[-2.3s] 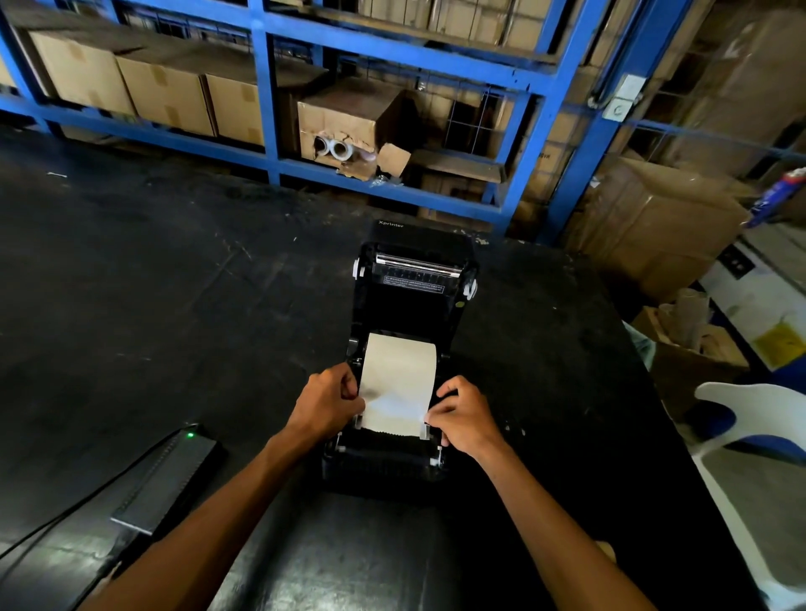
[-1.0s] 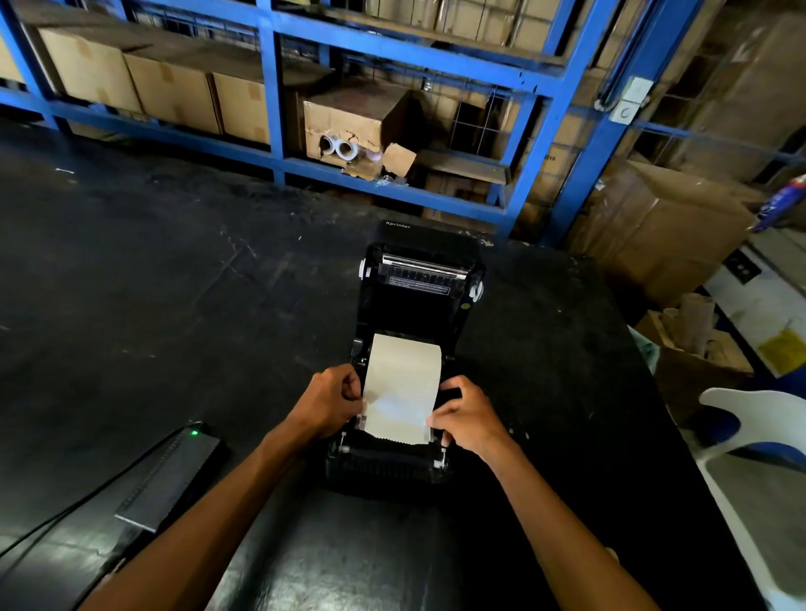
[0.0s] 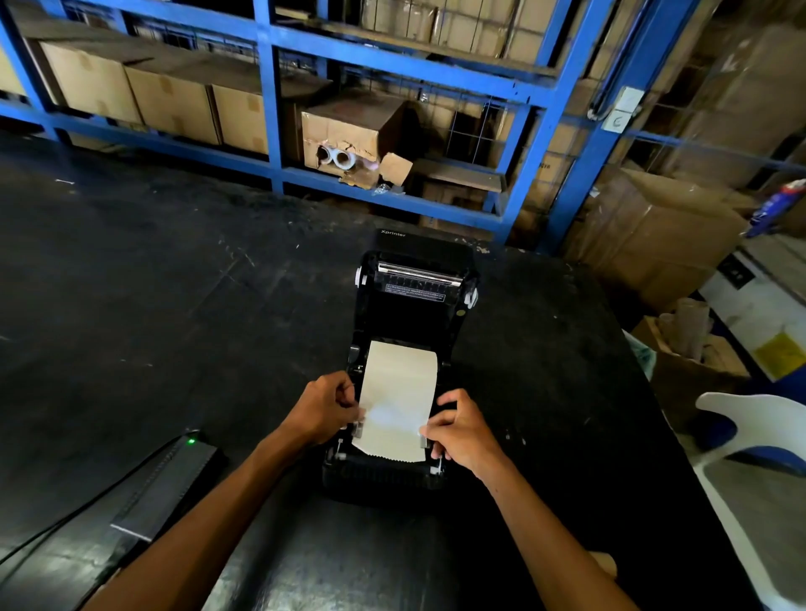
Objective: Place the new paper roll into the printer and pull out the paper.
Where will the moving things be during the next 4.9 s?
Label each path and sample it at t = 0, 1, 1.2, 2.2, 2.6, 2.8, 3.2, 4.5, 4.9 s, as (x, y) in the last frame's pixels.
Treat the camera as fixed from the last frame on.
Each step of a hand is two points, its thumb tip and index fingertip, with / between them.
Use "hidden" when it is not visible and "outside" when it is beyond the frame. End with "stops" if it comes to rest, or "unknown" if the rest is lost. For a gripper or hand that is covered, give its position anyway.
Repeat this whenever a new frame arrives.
white label paper roll: (397, 398) (395, 406) (396, 407) (395, 401) (395, 395) (395, 396) (394, 400) (390, 420) (391, 425)
left hand: (357, 413)/(345, 403) (351, 413)/(351, 406) (354, 413)/(353, 406) (361, 421)/(355, 409) (358, 470)/(356, 460) (355, 469)/(352, 473) (348, 485)/(352, 482) (346, 520)/(348, 516) (343, 529)/(345, 527)
right hand: (427, 432)/(437, 409) (430, 427)/(440, 398) (428, 426)/(443, 393) (401, 463)/(397, 457) (407, 458)/(401, 449) (414, 461)/(407, 452) (417, 480)/(412, 481) (434, 538)/(415, 542) (431, 542)/(408, 540)

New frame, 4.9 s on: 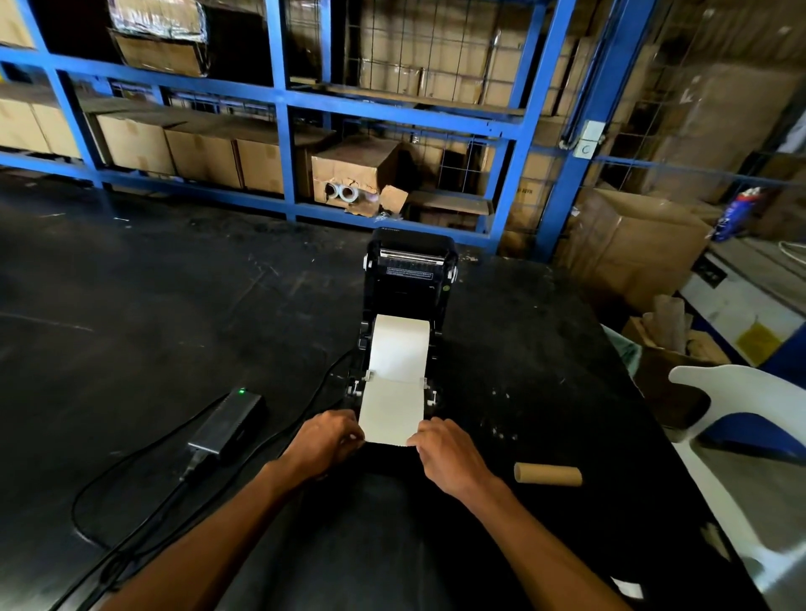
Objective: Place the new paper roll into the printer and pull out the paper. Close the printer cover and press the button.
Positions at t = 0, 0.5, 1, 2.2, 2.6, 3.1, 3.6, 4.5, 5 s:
white label paper roll: (395, 379) (395, 376) (394, 374) (393, 409) stops
black label printer cover: (409, 273) (409, 273) (409, 273) (405, 272) (408, 296) (400, 343) (400, 343) (400, 348) (400, 350)
left hand: (361, 438)/(363, 440) (341, 417)/(346, 406) (344, 413)/(351, 412) (347, 422)/(353, 411) (336, 390)/(348, 400) (347, 339)/(349, 388) (366, 347)/(349, 391) (363, 358)/(351, 392) (361, 361)/(351, 392)
right hand: (428, 442)/(410, 446) (425, 442)/(407, 442) (417, 446)/(409, 450) (430, 258)/(440, 263) (427, 305)/(460, 276) (416, 391)/(449, 345) (442, 363)/(440, 379) (442, 371)/(442, 380) (441, 372)/(439, 378)

